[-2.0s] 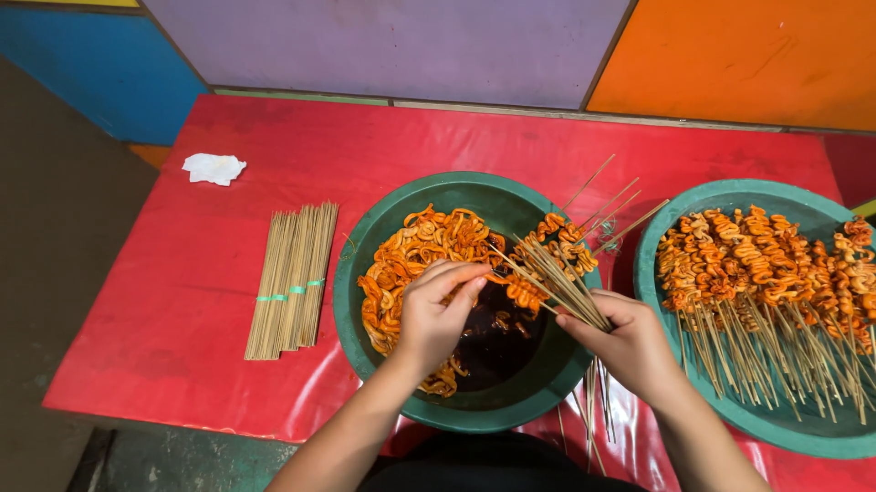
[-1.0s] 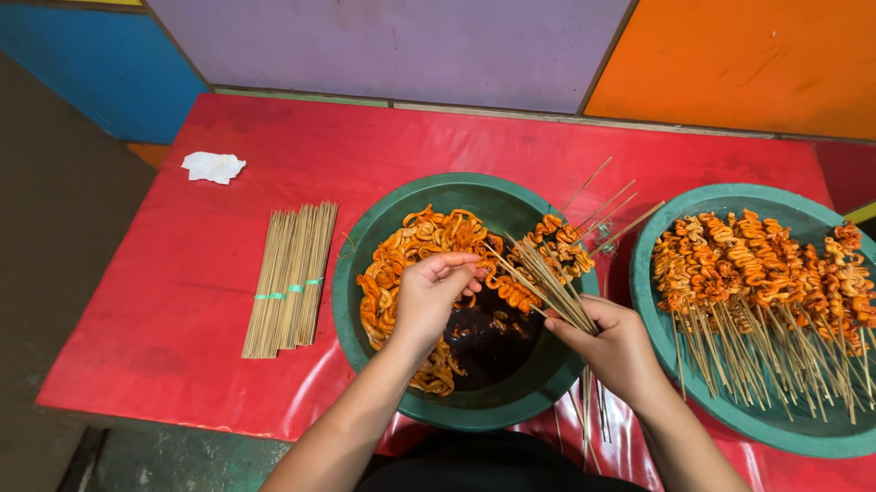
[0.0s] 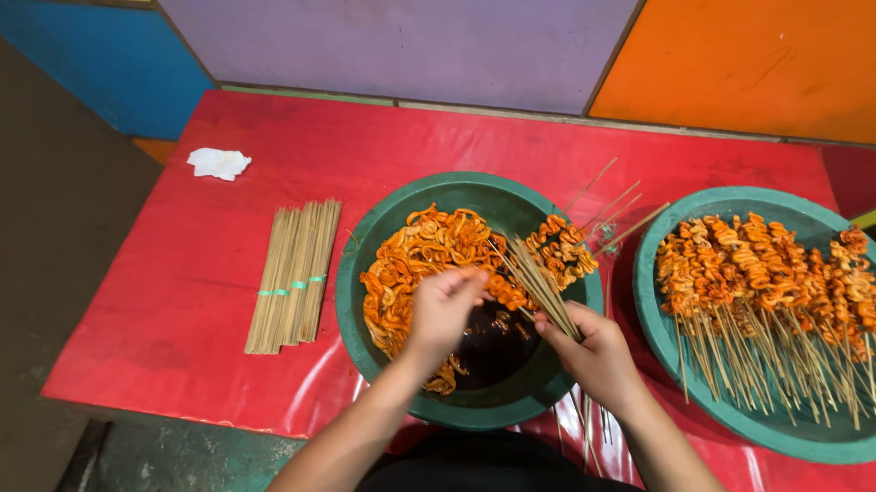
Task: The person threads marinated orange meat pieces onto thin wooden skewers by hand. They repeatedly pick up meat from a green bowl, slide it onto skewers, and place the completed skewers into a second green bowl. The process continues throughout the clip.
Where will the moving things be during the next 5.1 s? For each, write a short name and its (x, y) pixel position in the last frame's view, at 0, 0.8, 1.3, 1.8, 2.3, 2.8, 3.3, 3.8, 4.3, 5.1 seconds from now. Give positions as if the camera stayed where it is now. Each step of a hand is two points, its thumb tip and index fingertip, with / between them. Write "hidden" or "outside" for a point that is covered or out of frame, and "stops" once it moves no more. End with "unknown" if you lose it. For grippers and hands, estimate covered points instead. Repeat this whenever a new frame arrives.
handful of bare wooden skewers: (549, 299) (550, 285) (553, 287) (532, 277) (550, 276) (542, 279) (547, 293) (548, 311) (549, 309) (568, 300)
wooden skewer with coiled orange meat: (506, 292) (519, 287) (523, 286) (505, 275) (518, 264) (518, 276) (516, 291) (513, 311) (513, 311) (530, 305)
long orange marinated meat strip: hidden (437, 251) (455, 254) (499, 299) (494, 296) (488, 308) (476, 292) (465, 284) (459, 281) (473, 280)
left hand: (484, 276)/(492, 274) (437, 251)/(439, 234) (453, 256)/(445, 252) (492, 298)/(494, 291) (482, 290)/(482, 290) (470, 313)/(464, 288) (480, 289)/(488, 281) (461, 271)/(481, 265) (463, 269)/(464, 262) (476, 289)/(476, 271)
right hand: (542, 327)/(537, 320) (538, 310)/(536, 315) (541, 308)/(548, 326) (509, 307)/(506, 296) (530, 305)/(533, 305) (533, 311)/(543, 308) (541, 318)/(528, 321) (539, 340)/(533, 340) (541, 338)/(532, 339) (558, 330)/(552, 330)

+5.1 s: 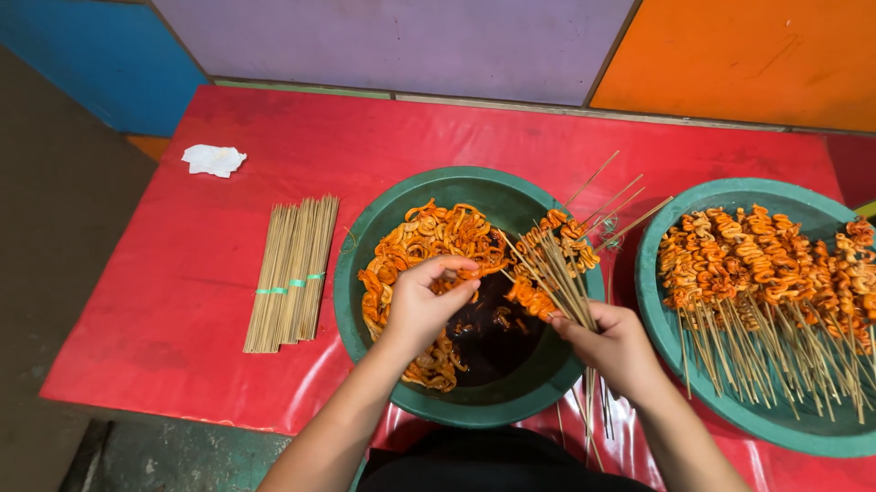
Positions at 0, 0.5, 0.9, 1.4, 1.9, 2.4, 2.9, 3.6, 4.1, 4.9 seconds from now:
long orange marinated meat strip: (474, 273) (484, 281) (487, 276) (487, 280) (484, 267) (483, 271) (492, 279) (492, 291) (484, 277) (485, 273)
left hand: (477, 283)/(476, 264) (473, 273)/(485, 266) (472, 269)/(483, 261) (480, 270)/(490, 267) (467, 267)/(472, 251) (468, 262)/(475, 254) (488, 286)/(491, 267) (468, 281)/(479, 272) (462, 272)/(461, 260) (465, 274)/(469, 261)
right hand: (559, 324)/(553, 324) (570, 331)/(564, 329) (573, 325)/(571, 330) (566, 323)/(564, 325) (558, 320)/(560, 328) (556, 324)/(556, 328) (549, 320)/(545, 321) (578, 330)/(571, 327) (556, 324)/(549, 323) (551, 325)/(550, 327)

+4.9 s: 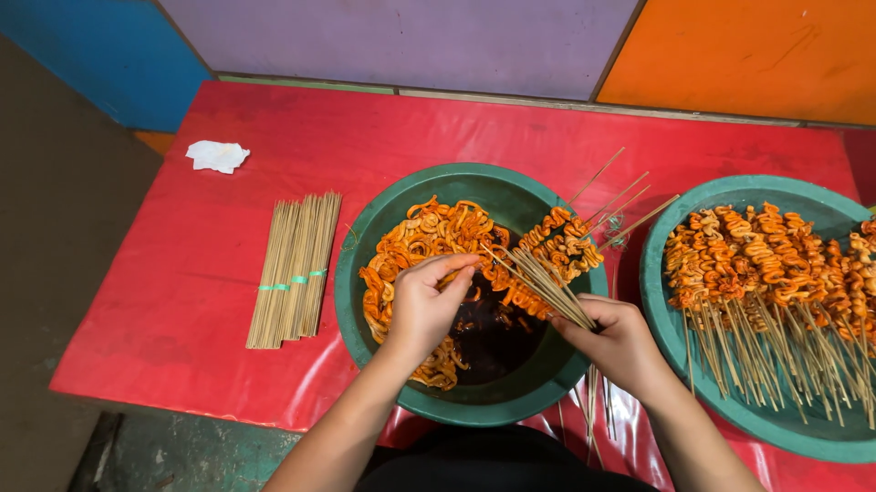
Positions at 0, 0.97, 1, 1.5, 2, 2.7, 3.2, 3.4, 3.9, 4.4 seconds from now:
handful of bare wooden skewers: (558, 295) (577, 293) (578, 293) (569, 295) (560, 291) (554, 287) (574, 282) (580, 287) stops
long orange marinated meat strip: (490, 271) (492, 279) (492, 279) (492, 281) (486, 264) (493, 273) (487, 268) (494, 271) (493, 288) (490, 276)
left hand: (469, 271)/(474, 258) (475, 275)/(484, 267) (476, 274)/(486, 267) (480, 272)/(479, 268) (469, 280)/(477, 258) (486, 265)/(493, 266) (477, 279)/(475, 268) (473, 271)/(478, 260) (479, 277)/(478, 268) (465, 268)/(474, 254)
right hand: (556, 323)/(556, 325) (576, 323)/(575, 326) (577, 323)/(578, 327) (565, 324)/(562, 323) (557, 319)/(556, 320) (539, 315)/(541, 311) (564, 312)/(563, 309) (570, 320)/(569, 318) (569, 329)/(565, 325) (564, 323)/(568, 321)

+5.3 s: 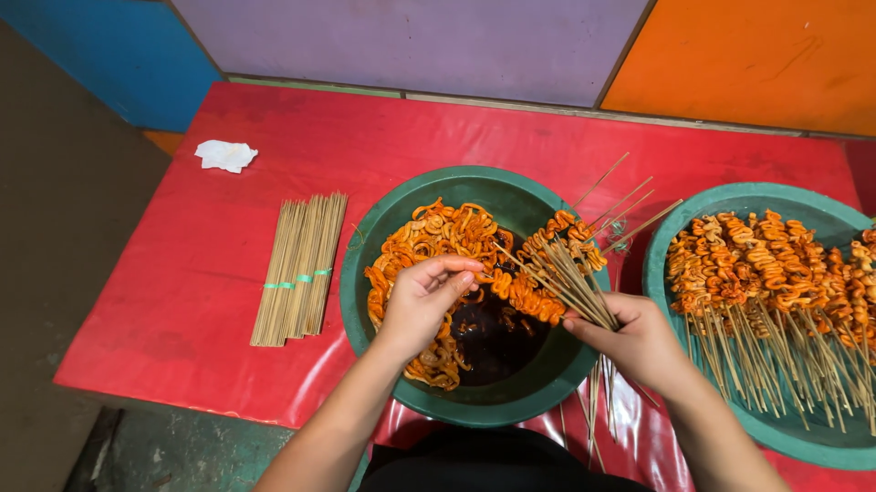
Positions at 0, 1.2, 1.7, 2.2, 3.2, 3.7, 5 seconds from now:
handful of bare wooden skewers: (582, 291) (544, 288) (540, 283) (532, 282) (543, 277) (612, 281) (560, 315)
wooden skewer with coiled orange meat: (528, 297) (488, 258) (494, 262) (492, 268) (501, 279) (584, 290) (584, 290)
long orange marinated meat strip: (493, 279) (476, 247) (476, 246) (473, 249) (485, 263) hidden hidden
left hand: (468, 279)/(476, 267) (494, 264)/(482, 252) (495, 269)/(481, 251) (478, 261)/(443, 237) (466, 246)/(443, 220) (430, 240)/(422, 229) (490, 248)/(493, 244)
right hand: (572, 325)/(569, 324) (530, 313)/(531, 311) (527, 308)/(532, 302) (524, 308)/(531, 307) (540, 308)/(542, 307) (617, 292)/(613, 286) (551, 318)/(526, 318)

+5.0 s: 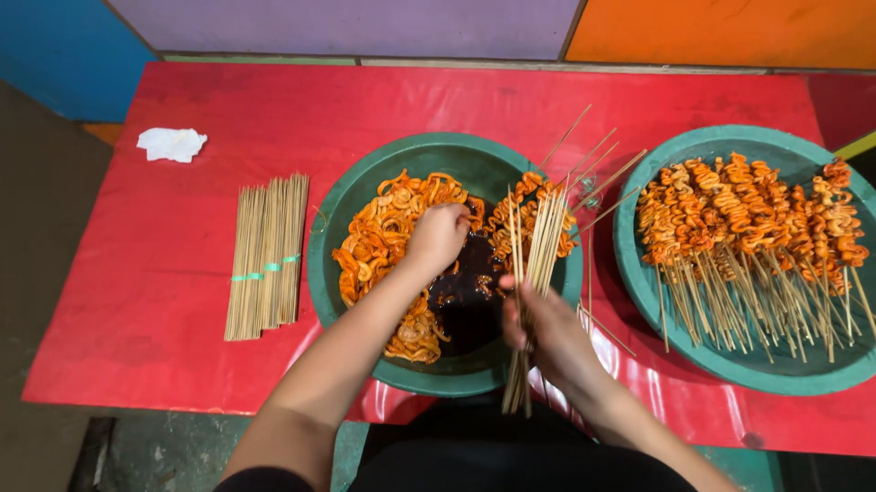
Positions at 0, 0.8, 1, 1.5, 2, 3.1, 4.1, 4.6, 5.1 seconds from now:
handful of bare wooden skewers: (535, 280) (556, 229) (515, 230) (521, 243) (509, 254) (548, 276) (630, 307) (597, 322) (567, 317)
orange marinated meat strip: (469, 220) (480, 241) (486, 260) (473, 269) (485, 287) (448, 266) (464, 284) (459, 269) (460, 259)
single thin wooden skewer: (515, 249) (520, 207) (482, 229) (482, 241) (473, 252) (497, 264) (547, 274) (573, 280) (523, 276)
left hand: (463, 219)/(466, 214) (478, 243)/(477, 237) (488, 258)/(492, 253) (439, 274)/(436, 265) (493, 299)/(489, 286) (453, 272)/(448, 258) (460, 283)/(467, 282) (449, 259)/(459, 255) (456, 258)/(464, 252)
right hand: (527, 284)/(502, 286) (533, 260)/(527, 242) (508, 267)/(500, 246) (511, 282)/(509, 269) (503, 293)/(498, 281) (530, 300)/(525, 297) (614, 311)/(612, 306) (577, 328)/(562, 315) (532, 322)/(535, 314)

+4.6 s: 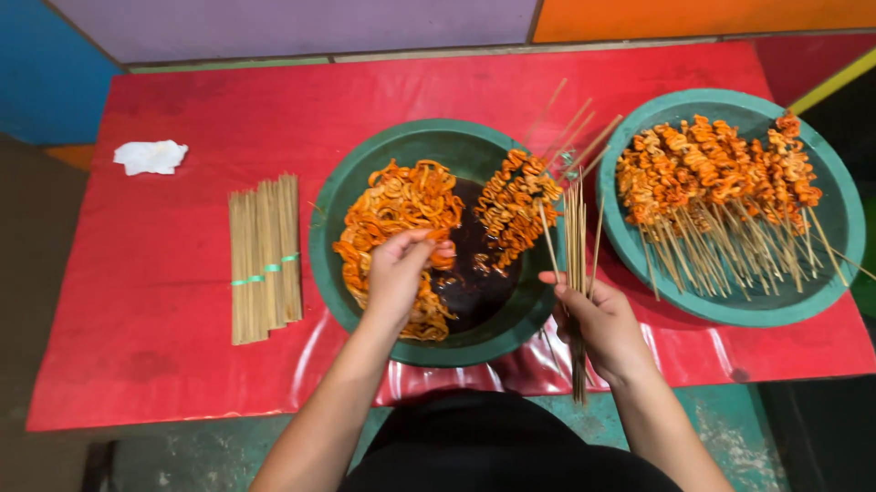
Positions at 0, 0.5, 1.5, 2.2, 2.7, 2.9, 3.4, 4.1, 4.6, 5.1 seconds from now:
handful of bare wooden skewers: (578, 280) (550, 279) (614, 253) (515, 269) (511, 258) (516, 251) (521, 250) (525, 238) (517, 238) (513, 240)
orange marinated meat strip: (439, 249) (438, 238) (429, 240) (442, 241) (441, 237) (447, 233) (431, 239) (449, 244) (463, 257) (448, 243)
single thin wooden skewer: (550, 243) (503, 246) hidden (492, 255) (475, 257) (480, 259) (484, 256) (495, 258) (493, 264) (486, 260)
left hand: (428, 240)/(437, 234) (435, 238)/(441, 231) (424, 235)/(429, 224) (438, 244)/(438, 232) (433, 241)/(443, 227) (438, 239)/(445, 226) (444, 236)/(451, 223) (438, 249)/(443, 234) (452, 249)/(449, 239) (432, 246)/(431, 228)
right hand: (560, 288)/(545, 279) (517, 289)/(519, 281) (594, 259)/(582, 255) (504, 292)/(492, 280) (500, 282)/(498, 282) (506, 282)/(504, 281) (513, 281)/(510, 283) (527, 272)/(522, 274) (518, 274)/(513, 273) (509, 272)/(505, 276)

